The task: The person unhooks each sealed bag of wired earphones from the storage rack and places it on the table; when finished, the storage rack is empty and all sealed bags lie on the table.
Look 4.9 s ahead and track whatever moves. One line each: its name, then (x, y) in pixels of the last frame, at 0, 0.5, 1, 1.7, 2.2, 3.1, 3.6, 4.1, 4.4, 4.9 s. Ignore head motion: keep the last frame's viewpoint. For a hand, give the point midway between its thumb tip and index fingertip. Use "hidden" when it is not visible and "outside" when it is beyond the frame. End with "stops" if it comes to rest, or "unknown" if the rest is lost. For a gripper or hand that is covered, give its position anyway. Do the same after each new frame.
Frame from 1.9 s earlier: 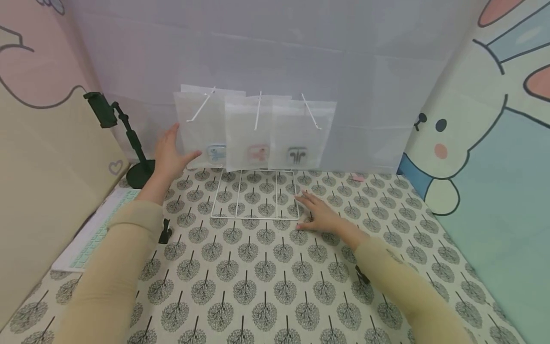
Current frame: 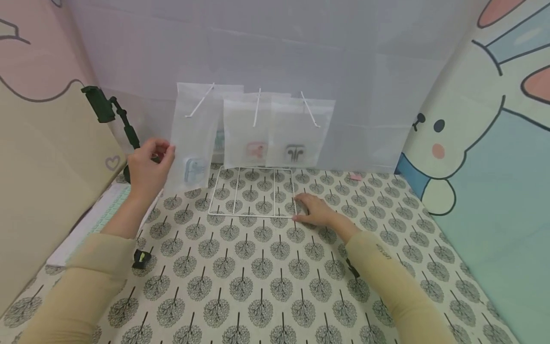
sealed bag of light blue earphones: (191, 141) (185, 146) (174, 158) (162, 173) (167, 193) (177, 237) (171, 247) (171, 255) (171, 255) (162, 260)
left hand: (168, 146) (158, 151) (145, 160) (130, 177) (136, 188) (164, 230) (157, 237) (155, 251) (150, 262) (140, 269)

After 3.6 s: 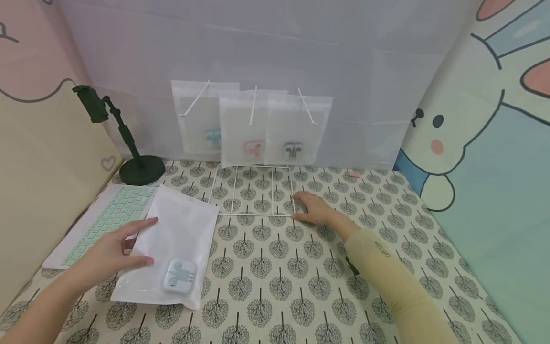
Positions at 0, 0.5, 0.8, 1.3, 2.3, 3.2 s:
sealed bag of light blue earphones: (168, 248) (168, 256) (169, 256) (160, 261) stops
left hand: (154, 238) (153, 252) (148, 263) (138, 270) (146, 225) (173, 129)

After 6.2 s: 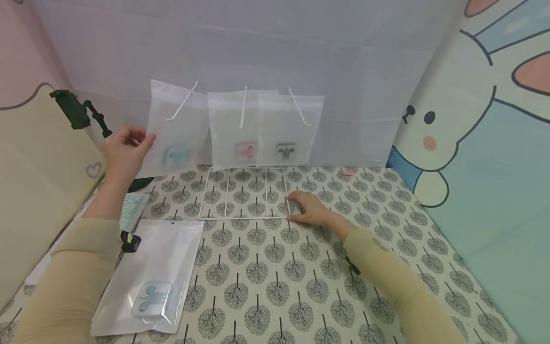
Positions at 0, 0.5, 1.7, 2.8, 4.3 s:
sealed bag of turquoise earphones: (176, 131) (169, 133) (159, 147) (148, 165) (154, 196)
left hand: (149, 135) (137, 136) (123, 147) (105, 169) (111, 186)

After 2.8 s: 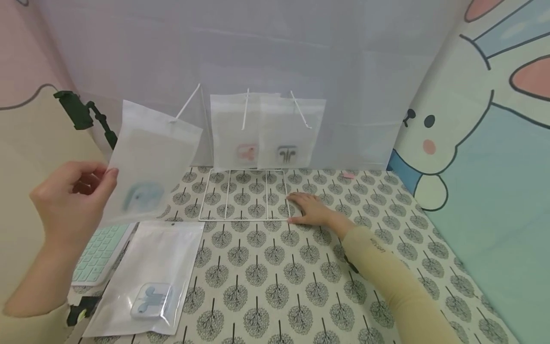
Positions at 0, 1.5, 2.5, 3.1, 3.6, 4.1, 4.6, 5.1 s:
sealed bag of turquoise earphones: (150, 165) (155, 196) (148, 213) (141, 232) (166, 250) (183, 268) (206, 279) (214, 280)
left hand: (107, 169) (112, 186) (129, 217) (119, 231) (142, 247) (164, 259) (187, 265) (192, 267)

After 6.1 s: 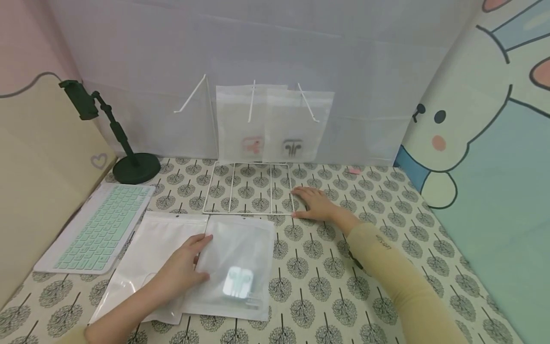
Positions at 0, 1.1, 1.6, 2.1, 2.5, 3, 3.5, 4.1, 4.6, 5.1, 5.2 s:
left hand: (210, 257) (206, 271) (210, 262) (219, 222) (233, 209) (232, 168) (222, 144) (225, 143) (230, 145) (224, 146) (222, 146)

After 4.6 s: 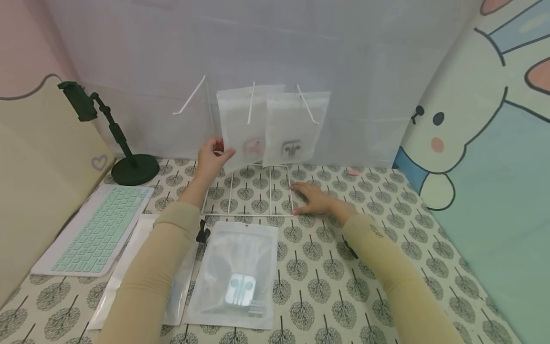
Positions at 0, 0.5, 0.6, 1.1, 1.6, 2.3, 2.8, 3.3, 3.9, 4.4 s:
sealed bag of pink earphones: (246, 130) (242, 132) (241, 132) (238, 133) (229, 134) (218, 137) (211, 140) (206, 143) (201, 148) (199, 152)
left hand: (229, 147) (223, 147) (222, 147) (216, 149) (204, 149) (187, 148) (174, 147) (168, 144) (159, 149) (156, 158)

